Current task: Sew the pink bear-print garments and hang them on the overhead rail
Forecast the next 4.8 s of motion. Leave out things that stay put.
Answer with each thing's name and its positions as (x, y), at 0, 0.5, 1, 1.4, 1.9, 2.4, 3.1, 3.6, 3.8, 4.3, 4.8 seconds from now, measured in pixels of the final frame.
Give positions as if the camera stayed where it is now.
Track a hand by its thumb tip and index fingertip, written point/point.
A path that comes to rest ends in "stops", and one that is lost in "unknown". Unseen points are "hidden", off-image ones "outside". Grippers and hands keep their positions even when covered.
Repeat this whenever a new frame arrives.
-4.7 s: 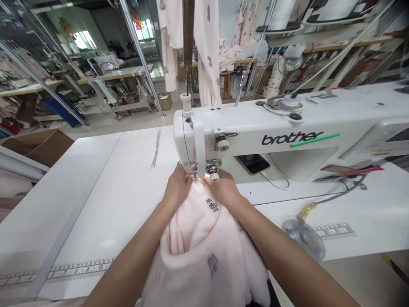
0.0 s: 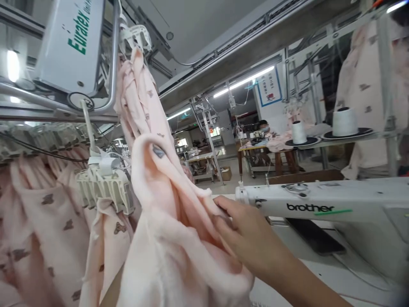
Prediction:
pink bear-print garment: (179, 243) (237, 288) (249, 299) (249, 301) (245, 300) (248, 290) (257, 302) (261, 306) outside outside outside
right hand: (217, 216)/(218, 221) (244, 240)/(253, 258) (260, 260)/(258, 262) (252, 260)/(260, 273) (254, 265)/(254, 270) (254, 245)/(259, 255) (263, 242)/(266, 246) (267, 242)/(267, 244) (267, 242)/(267, 243) (268, 240)/(268, 243) (265, 237)/(268, 242)

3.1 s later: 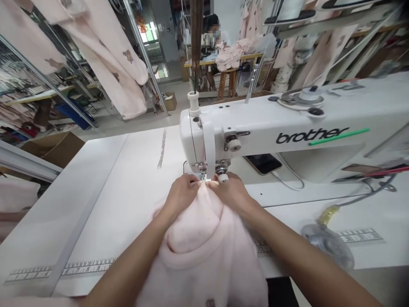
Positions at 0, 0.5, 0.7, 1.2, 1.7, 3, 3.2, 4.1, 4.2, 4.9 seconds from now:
pink bear-print garment: (204, 252) (208, 251) (209, 253) (210, 252) (209, 257) (189, 252) (175, 290) (194, 270) (192, 273) (234, 259)
left hand: (199, 182)/(201, 184) (197, 181)/(201, 181) (196, 181)/(201, 181) (196, 178)/(199, 179) (196, 178)/(199, 177) (166, 176)/(164, 182) (164, 212)/(167, 212) (188, 206)/(189, 200) (188, 207)/(189, 200) (232, 203)/(232, 202)
right hand: (211, 182)/(214, 185) (214, 180)/(215, 182) (215, 180)/(214, 180) (216, 177)/(215, 180) (213, 174)/(214, 178) (215, 201)/(213, 200) (186, 210)/(182, 200) (211, 174)/(213, 176) (210, 170)/(211, 174) (244, 204)/(242, 211)

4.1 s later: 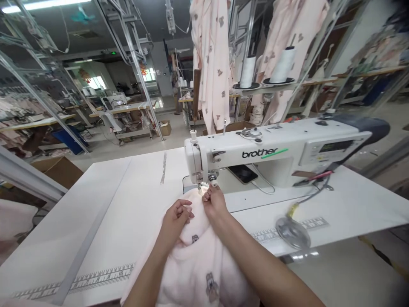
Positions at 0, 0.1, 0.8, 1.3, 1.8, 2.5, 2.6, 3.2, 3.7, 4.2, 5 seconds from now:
pink bear-print garment: (198, 256) (197, 258) (226, 236) (232, 232) (229, 236) (228, 252) stops
red thread snips: (321, 175) (321, 175) (321, 175) (316, 176) (359, 166) (259, 227) (262, 234) (257, 227) (259, 227) (255, 223) (253, 227)
left hand: (191, 207)/(191, 205) (191, 207)/(191, 205) (222, 199)/(223, 200) (234, 204)/(236, 204) (238, 202)/(237, 205) (244, 202)/(244, 206) (245, 201)/(244, 207) (245, 205)/(246, 210) stops
right hand: (207, 185)/(209, 185) (205, 182)/(207, 184) (230, 199)/(230, 204) (331, 174)/(320, 173) (368, 169)/(363, 171) (269, 229)/(254, 226) (273, 225)/(252, 227) (266, 216)/(250, 222) (270, 220)/(254, 226) (268, 215)/(252, 223) (266, 217)/(249, 225)

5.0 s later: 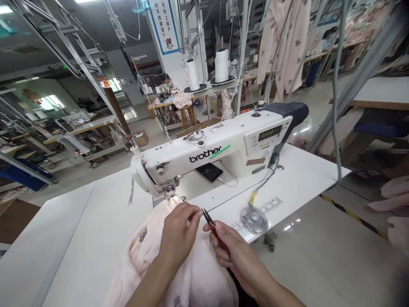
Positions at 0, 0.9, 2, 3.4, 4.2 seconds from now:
pink bear-print garment: (182, 271) (182, 271) (182, 271) (166, 241) (166, 241)
red thread snips: (215, 230) (242, 201) (274, 160) stops
left hand: (199, 212)/(201, 218) (196, 213)/(198, 218) (164, 234)/(168, 241) (161, 204)/(167, 206) (161, 203)/(167, 207)
right hand: (217, 220)/(207, 231) (243, 200)/(237, 197) (243, 185)/(238, 169) (172, 210)/(167, 213) (173, 210)/(169, 212)

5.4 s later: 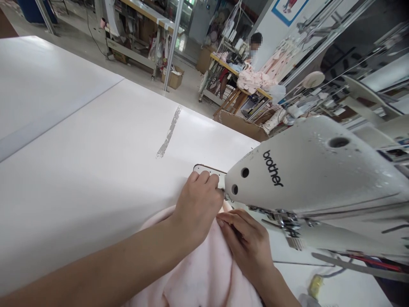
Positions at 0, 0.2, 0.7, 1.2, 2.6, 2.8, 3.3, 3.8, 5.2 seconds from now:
pink bear-print garment: (201, 269) (201, 270) (200, 274) (201, 275) (206, 290) (207, 292) (203, 300) stops
left hand: (206, 195)/(211, 206) (207, 194)/(212, 206) (208, 193)/(211, 205) (208, 192)/(211, 204) (215, 194)/(211, 203) stops
right hand: (226, 220)/(217, 218) (226, 221)/(217, 219) (227, 220)/(217, 220) (227, 221)/(217, 220) (228, 202)/(224, 204) (229, 200)/(221, 208) (225, 202)/(219, 204) (232, 201)/(222, 206) (226, 201)/(220, 204)

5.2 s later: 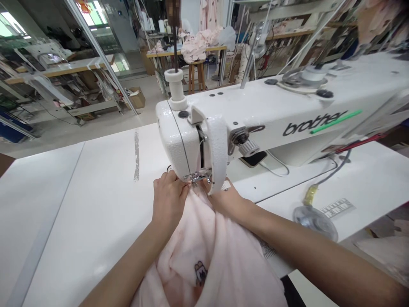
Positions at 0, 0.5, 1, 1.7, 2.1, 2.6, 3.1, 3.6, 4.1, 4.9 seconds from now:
pink bear-print garment: (203, 256) (204, 257) (200, 259) (206, 280) outside (211, 278) (212, 263) (208, 256) (210, 270) (212, 268)
left hand: (186, 182)/(190, 186) (176, 179)/(182, 178) (181, 183)/(183, 185) (189, 210)/(192, 208) (206, 231)/(210, 215) (191, 195)/(191, 194) (189, 188)/(191, 189) (187, 188)/(190, 187) (185, 186)/(188, 184) (185, 184)/(187, 180)

